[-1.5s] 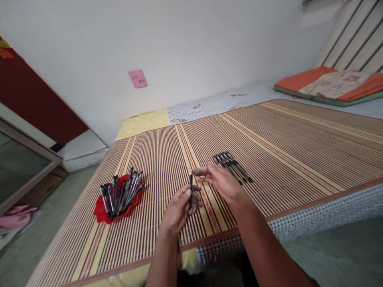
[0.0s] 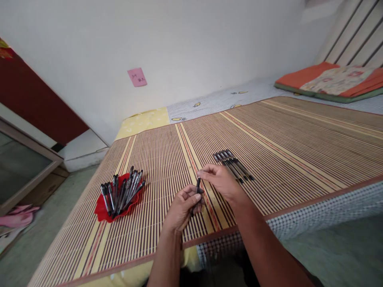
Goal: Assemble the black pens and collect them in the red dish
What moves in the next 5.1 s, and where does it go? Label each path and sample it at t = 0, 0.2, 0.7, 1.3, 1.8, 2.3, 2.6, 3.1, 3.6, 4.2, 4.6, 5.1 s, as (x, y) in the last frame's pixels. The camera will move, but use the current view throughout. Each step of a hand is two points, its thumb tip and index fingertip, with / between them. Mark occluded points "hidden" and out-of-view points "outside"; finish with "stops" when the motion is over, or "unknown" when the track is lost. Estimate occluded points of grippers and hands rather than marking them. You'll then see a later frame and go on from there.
black pen: (197, 192) (197, 191) (197, 188) (198, 193) (197, 189) (196, 189) (182, 188) (181, 186) (181, 189) (192, 185) stops
clear and black pen cap: (216, 157) (216, 157) (216, 157) (216, 157) (216, 157) (216, 157) (216, 157) (215, 156) (211, 160) (204, 165) (200, 167) (194, 175)
left hand: (202, 194)/(200, 193) (202, 194)/(200, 192) (205, 190)/(200, 191) (201, 190)/(204, 195) (205, 190)/(198, 195) (200, 192)/(200, 194) (186, 186)/(186, 186) (183, 183)/(183, 182) (183, 183)/(184, 183) (196, 188)/(195, 188) stops
right hand: (197, 171)/(199, 175) (199, 169)/(196, 173) (195, 171)/(201, 176) (198, 174)/(199, 176) (194, 175)/(198, 178) (192, 175)/(198, 178) (203, 172)/(200, 175) (213, 170)/(213, 164) (203, 178)/(205, 172) (206, 162)/(204, 157) (202, 165)/(199, 158) (195, 176)/(189, 173)

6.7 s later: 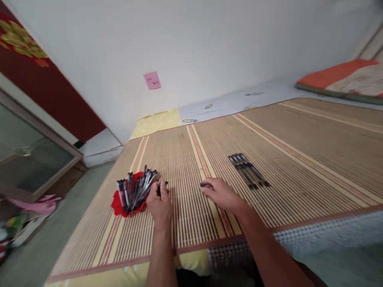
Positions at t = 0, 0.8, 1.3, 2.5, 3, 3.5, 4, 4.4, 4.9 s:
pen barrel with black grip: (246, 179) (246, 179) (246, 179) (198, 185) (192, 182) (195, 185) (190, 182) stops
thin pen refill: hidden hidden hidden hidden hidden (231, 175) (200, 177) stops
left hand: (163, 182)/(166, 186) (183, 179)/(186, 186) (184, 179)/(187, 186) (201, 182)/(197, 184) (197, 181)/(193, 183) (202, 183)/(198, 185) stops
right hand: (203, 189)/(200, 187) (249, 175)/(245, 175) (239, 174)/(239, 175) (247, 174)/(246, 174) (243, 176)/(244, 177) (231, 176)/(231, 178) (218, 168)/(215, 167) (239, 165)/(238, 166) (235, 165)/(233, 165)

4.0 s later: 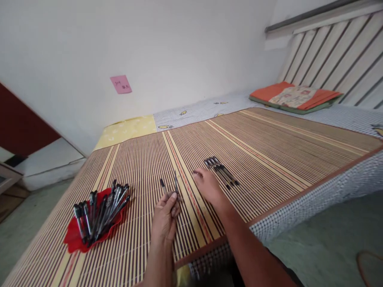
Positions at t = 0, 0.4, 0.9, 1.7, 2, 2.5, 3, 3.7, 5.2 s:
pen barrel with black grip: (166, 195) (161, 194) (164, 189) (171, 190) (180, 188) (181, 186) (178, 186) (175, 186) (189, 188)
thin pen refill: (177, 187) (176, 187) (177, 187) (186, 186) (192, 189) (193, 187) (192, 186) (188, 188) (207, 166)
small silver pen tip: hidden hidden hidden hidden (201, 170) (196, 171) (194, 170) (191, 172) (218, 152)
left hand: (179, 194)/(175, 194) (178, 193)/(176, 195) (178, 192)/(176, 195) (186, 194)/(183, 195) (192, 196)/(188, 199) (193, 196)/(190, 199) (191, 196)/(188, 197) (190, 196)/(185, 197) (190, 193)/(194, 193)
right hand: (194, 175)/(192, 174) (213, 169)/(213, 170) (210, 169)/(209, 169) (205, 177)/(200, 177) (201, 170)/(201, 171) (196, 170)/(195, 171) (195, 171)/(196, 169) (189, 176)/(187, 175) (216, 153)/(215, 153)

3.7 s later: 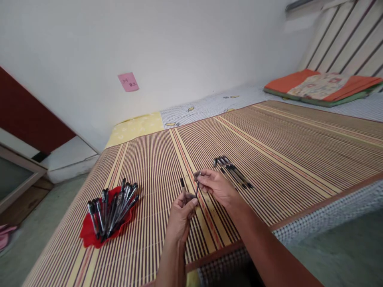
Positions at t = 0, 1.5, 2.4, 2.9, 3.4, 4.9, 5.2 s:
pen barrel with black grip: (184, 193) (197, 197) (200, 199) (193, 198) (194, 196) (196, 200) (197, 199)
thin pen refill: (197, 191) (217, 168) (210, 178) hidden hidden hidden hidden
small silver pen tip: (199, 174) (230, 154) (216, 162) (195, 179) (197, 176) (199, 181) (199, 182)
left hand: (199, 199)/(193, 199) (199, 196)/(203, 195) (201, 197)/(209, 201) (192, 194)/(199, 202) (193, 195)/(201, 202) (197, 195)/(205, 202) (197, 195)/(204, 202)
right hand: (197, 177)/(196, 176) (228, 154)/(226, 154) (215, 163)/(212, 162) (196, 180)/(191, 177) (197, 177)/(193, 174) (198, 179)/(197, 179) (197, 178)/(195, 180)

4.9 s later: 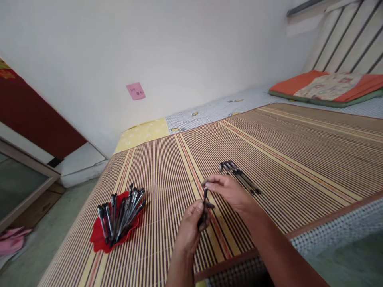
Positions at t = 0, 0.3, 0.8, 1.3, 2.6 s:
pen barrel with black grip: (203, 206) (204, 205) (200, 205) (186, 200) (199, 200)
small silver pen tip: (206, 187) (206, 187) (201, 190) (182, 183) (203, 185)
clear and black pen cap: (222, 167) (222, 167) (222, 167) (221, 165) (208, 174)
left hand: (204, 201)/(212, 208) (204, 201)/(212, 208) (205, 202)/(206, 209) (189, 195)/(190, 199) (203, 200)/(204, 205)
right hand: (204, 184)/(204, 184) (204, 184)/(201, 185) (199, 184)/(201, 189) (211, 179)/(216, 172) (206, 176)/(207, 174)

